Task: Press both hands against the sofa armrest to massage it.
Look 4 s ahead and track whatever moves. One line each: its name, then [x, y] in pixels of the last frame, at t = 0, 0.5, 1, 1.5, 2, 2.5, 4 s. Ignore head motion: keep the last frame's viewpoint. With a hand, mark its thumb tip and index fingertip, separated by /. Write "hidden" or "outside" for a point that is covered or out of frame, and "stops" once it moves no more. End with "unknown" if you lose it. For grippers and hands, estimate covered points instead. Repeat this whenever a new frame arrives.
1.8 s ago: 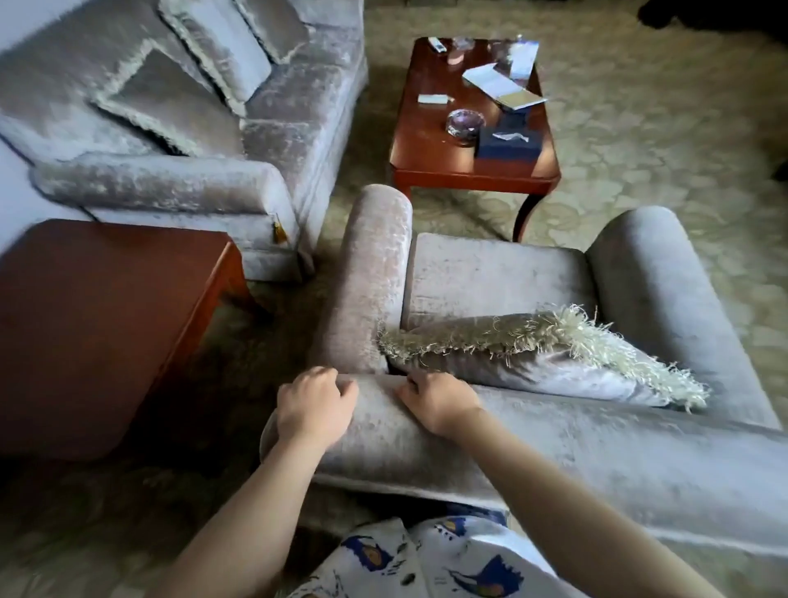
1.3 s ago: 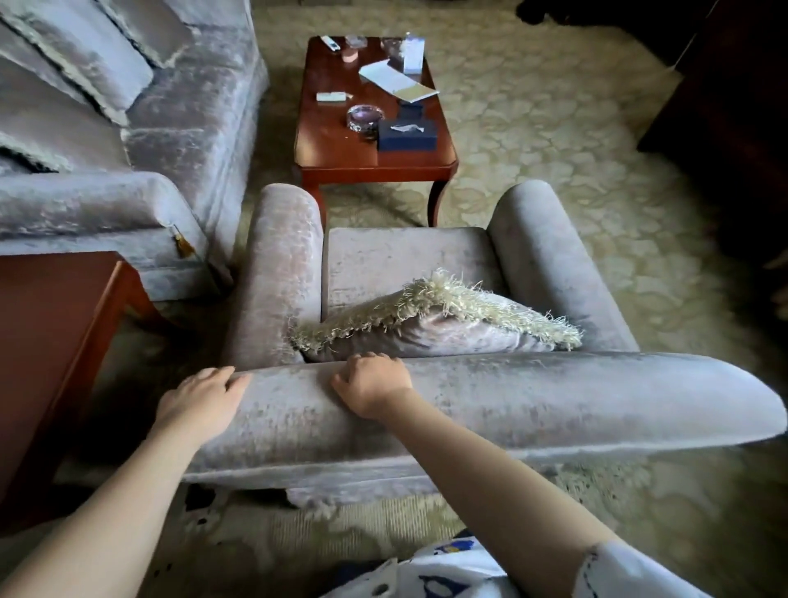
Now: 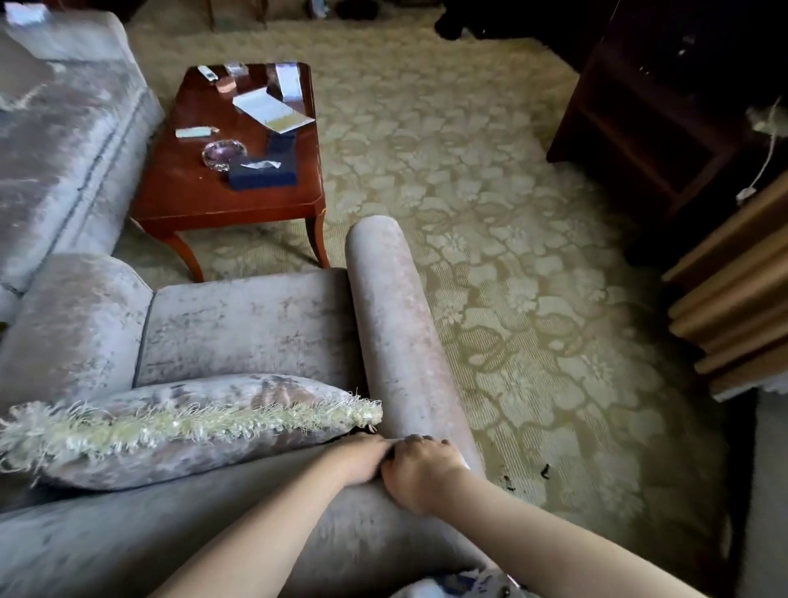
left hand: [382, 451]/[405, 440] [385, 474]/[400, 459] [390, 444]/[378, 451] [211, 507]/[187, 487] [56, 559]/[51, 524] [64, 532]/[67, 506] [145, 536]/[118, 508]
right hand: [393, 452]/[401, 447] [403, 479]/[408, 467] [407, 470]/[409, 466] [291, 500]/[310, 488] [68, 546]/[116, 529] [65, 533]/[118, 518] [181, 535]/[247, 493]

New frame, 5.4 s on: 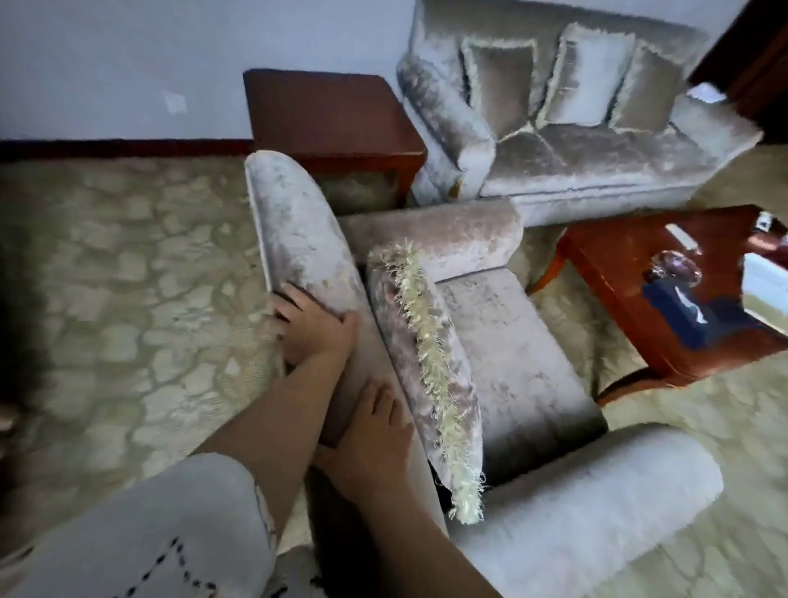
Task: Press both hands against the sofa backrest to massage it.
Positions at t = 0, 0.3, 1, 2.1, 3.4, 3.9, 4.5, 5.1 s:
left hand: [353, 312]/[282, 285] [368, 366]/[274, 351] [309, 450]/[288, 454] [341, 475]/[324, 510] [341, 472]/[301, 513] [335, 482]/[318, 537] [335, 477]/[320, 529] [346, 445]/[329, 488]
right hand: [301, 440]/[371, 379] [350, 426]/[373, 411] [328, 436]/[353, 372] [303, 405]/[355, 347] unknown

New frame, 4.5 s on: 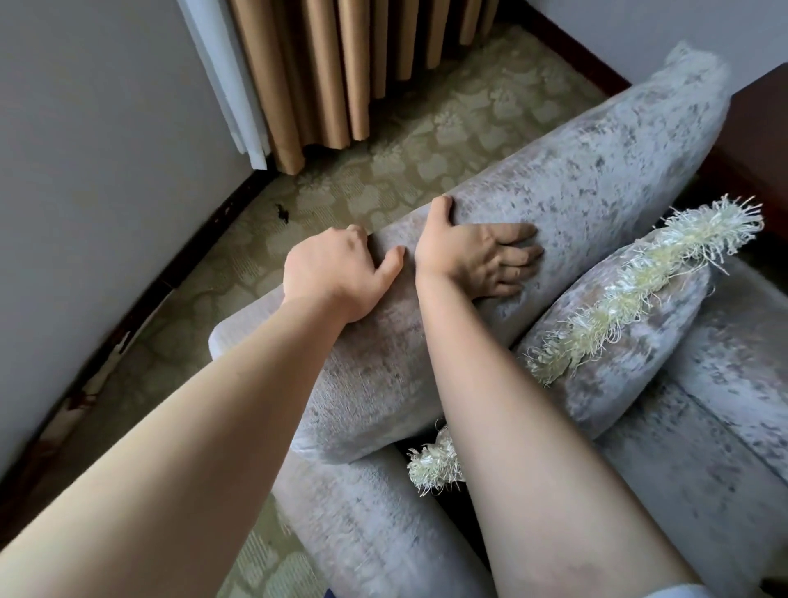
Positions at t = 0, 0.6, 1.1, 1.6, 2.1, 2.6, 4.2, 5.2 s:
left hand: [402, 242]/[356, 255] [435, 237]/[390, 251] [424, 244]/[383, 254] [427, 247]/[384, 259] [446, 208]/[402, 221] [431, 211]/[390, 223] [427, 214]/[376, 231] [465, 244]/[415, 256]
right hand: [451, 207]/[528, 234] [480, 186]/[565, 222] [474, 196]/[557, 227] [476, 204]/[560, 231] [496, 164]/[575, 199] [485, 176]/[557, 202] [455, 175]/[526, 199] [504, 197]/[585, 220]

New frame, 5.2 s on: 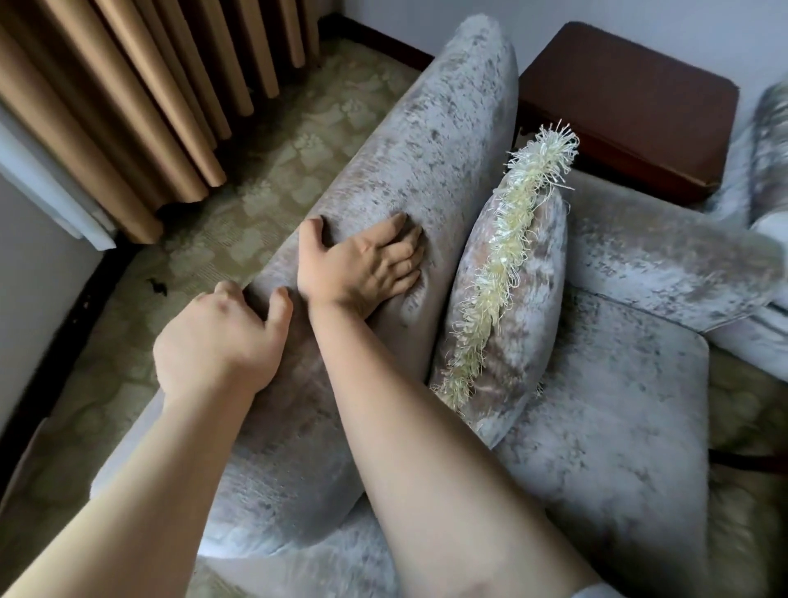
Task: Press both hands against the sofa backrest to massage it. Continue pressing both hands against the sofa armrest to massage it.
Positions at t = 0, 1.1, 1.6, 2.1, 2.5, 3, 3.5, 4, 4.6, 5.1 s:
left hand: [280, 284]/[236, 312] [277, 253]/[239, 284] [279, 263]/[243, 287] [278, 272]/[252, 285] [277, 258]/[278, 275] [294, 121]/[290, 140] [415, 88]/[440, 92] [487, 58]/[511, 88] [494, 88]/[516, 103] [524, 115]/[520, 110]
right hand: [316, 220]/[408, 218] [317, 198]/[404, 201] [319, 208]/[404, 206] [315, 210]/[403, 208] [325, 191]/[411, 206] [313, 168]/[412, 193] [402, 145]/[448, 194] [457, 92]/[474, 146] [463, 179]/[449, 194] [341, 416]/[307, 485]

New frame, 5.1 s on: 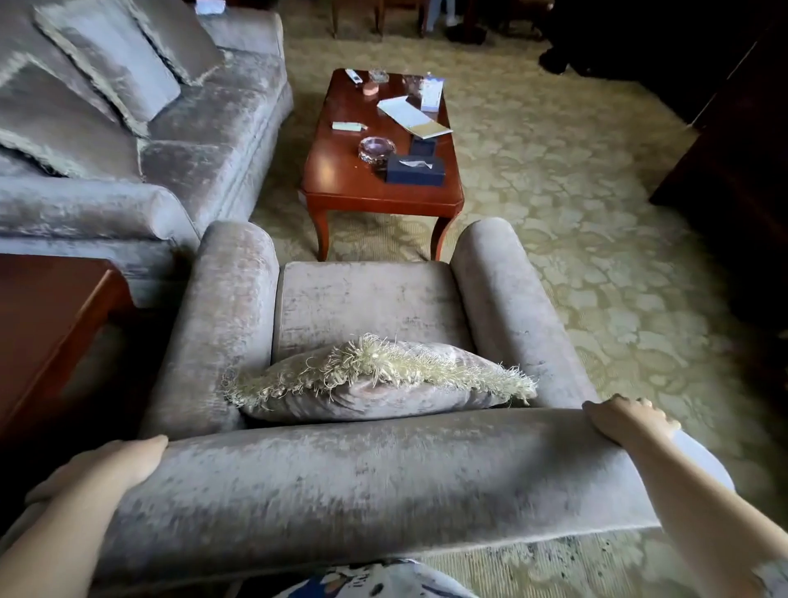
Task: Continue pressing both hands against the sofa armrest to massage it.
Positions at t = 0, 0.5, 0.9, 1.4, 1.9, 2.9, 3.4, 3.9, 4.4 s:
left hand: [159, 442]/[113, 462] [170, 434]/[122, 455] [174, 435]/[132, 455] [163, 449]/[177, 452] [154, 416]/[160, 423] [334, 409]/[315, 388] [464, 429]/[426, 398] [462, 434]/[426, 400] [458, 433]/[432, 427]
right hand: [591, 405]/[618, 406] [441, 415]/[453, 411] [236, 443]/[270, 439] [186, 444]/[206, 448] [176, 410]/[200, 418] [355, 398]/[362, 402] [499, 409]/[507, 405] [490, 410]/[505, 407] [471, 455]/[468, 424]

